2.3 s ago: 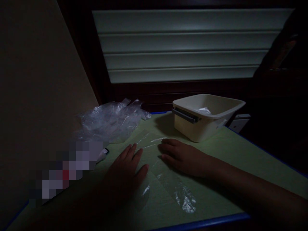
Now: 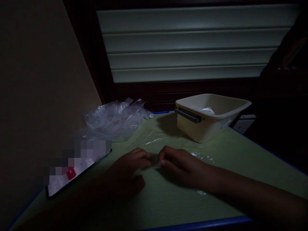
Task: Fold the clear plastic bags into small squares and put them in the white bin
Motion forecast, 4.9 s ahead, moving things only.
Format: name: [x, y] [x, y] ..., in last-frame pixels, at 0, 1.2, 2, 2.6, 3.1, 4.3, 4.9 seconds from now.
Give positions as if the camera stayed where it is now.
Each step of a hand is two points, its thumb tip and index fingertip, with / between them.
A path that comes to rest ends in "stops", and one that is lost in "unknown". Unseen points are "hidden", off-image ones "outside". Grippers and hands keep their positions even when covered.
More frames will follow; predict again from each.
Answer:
flat clear plastic bag: [161, 158] [162, 160] [163, 162] [164, 164] [165, 166] [166, 171] [167, 170]
left hand: [144, 178]/[156, 171] [150, 167]/[150, 173] [148, 162]/[145, 169] [157, 184]/[157, 184] [155, 183]/[155, 186] [151, 172]/[151, 178] [152, 176]/[154, 182]
right hand: [161, 163]/[162, 168] [159, 168]/[162, 175] [160, 162]/[160, 160] [164, 161]/[157, 160] [165, 158]/[157, 158] [165, 159]/[162, 161] [165, 157]/[164, 160]

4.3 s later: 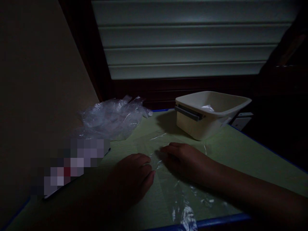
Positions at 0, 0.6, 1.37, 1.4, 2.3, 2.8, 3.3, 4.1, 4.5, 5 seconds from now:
flat clear plastic bag: [166, 169] [167, 168] [166, 168] [166, 168] [165, 166] [165, 165] stops
left hand: [150, 171]/[150, 177] [152, 175]/[154, 181] [155, 174]/[154, 180] [155, 174]/[154, 181] [146, 169]/[155, 166] [143, 173]/[153, 175] [153, 181]/[162, 179] [157, 175]/[156, 181] [154, 173]/[155, 180] [151, 172]/[152, 171]
right hand: [164, 157]/[162, 160] [164, 156]/[163, 159] [167, 161]/[162, 163] [167, 161]/[163, 164] [178, 204]/[175, 206] [177, 202]/[177, 207] [169, 181]/[172, 184] [165, 177]/[169, 179] [164, 172]/[169, 176] [167, 164]/[159, 153]

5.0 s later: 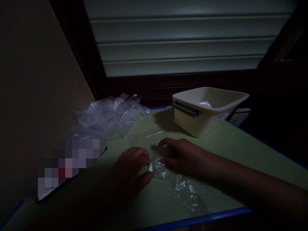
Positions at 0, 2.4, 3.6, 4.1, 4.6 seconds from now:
left hand: [149, 170]/[149, 169] [140, 172]/[150, 177] [144, 171]/[151, 178] [148, 174]/[148, 180] [150, 172]/[152, 178]

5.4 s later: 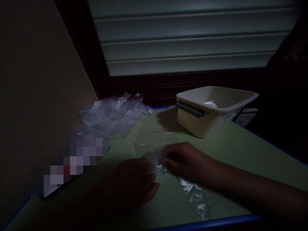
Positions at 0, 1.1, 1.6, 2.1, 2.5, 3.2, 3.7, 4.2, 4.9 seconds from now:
right hand: [165, 162]/[165, 166] [160, 169]/[156, 171] unknown

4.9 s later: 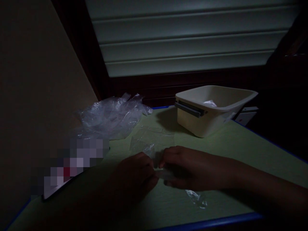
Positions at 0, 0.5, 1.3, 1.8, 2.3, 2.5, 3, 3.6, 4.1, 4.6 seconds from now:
left hand: [156, 171]/[153, 180] [157, 178]/[154, 185] [153, 175]/[154, 181] [154, 181]/[154, 186] [160, 184]/[159, 187] [157, 185]/[156, 191] [154, 185]/[155, 191] [158, 179]/[155, 188] [158, 178]/[154, 189] [152, 182]/[154, 192]
right hand: [171, 182]/[160, 173] [164, 161]/[164, 152] [166, 158]/[160, 159] unknown

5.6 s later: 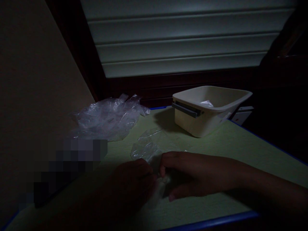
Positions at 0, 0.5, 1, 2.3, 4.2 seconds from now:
flat clear plastic bag: [153, 159] [150, 154] [149, 153] [152, 154] [157, 154]
left hand: [154, 182]/[156, 185] [159, 188]/[152, 187] unknown
right hand: [170, 191]/[164, 182] [163, 170]/[163, 171] [162, 167]/[162, 167] [165, 170]/[156, 178] [170, 148]/[169, 152]

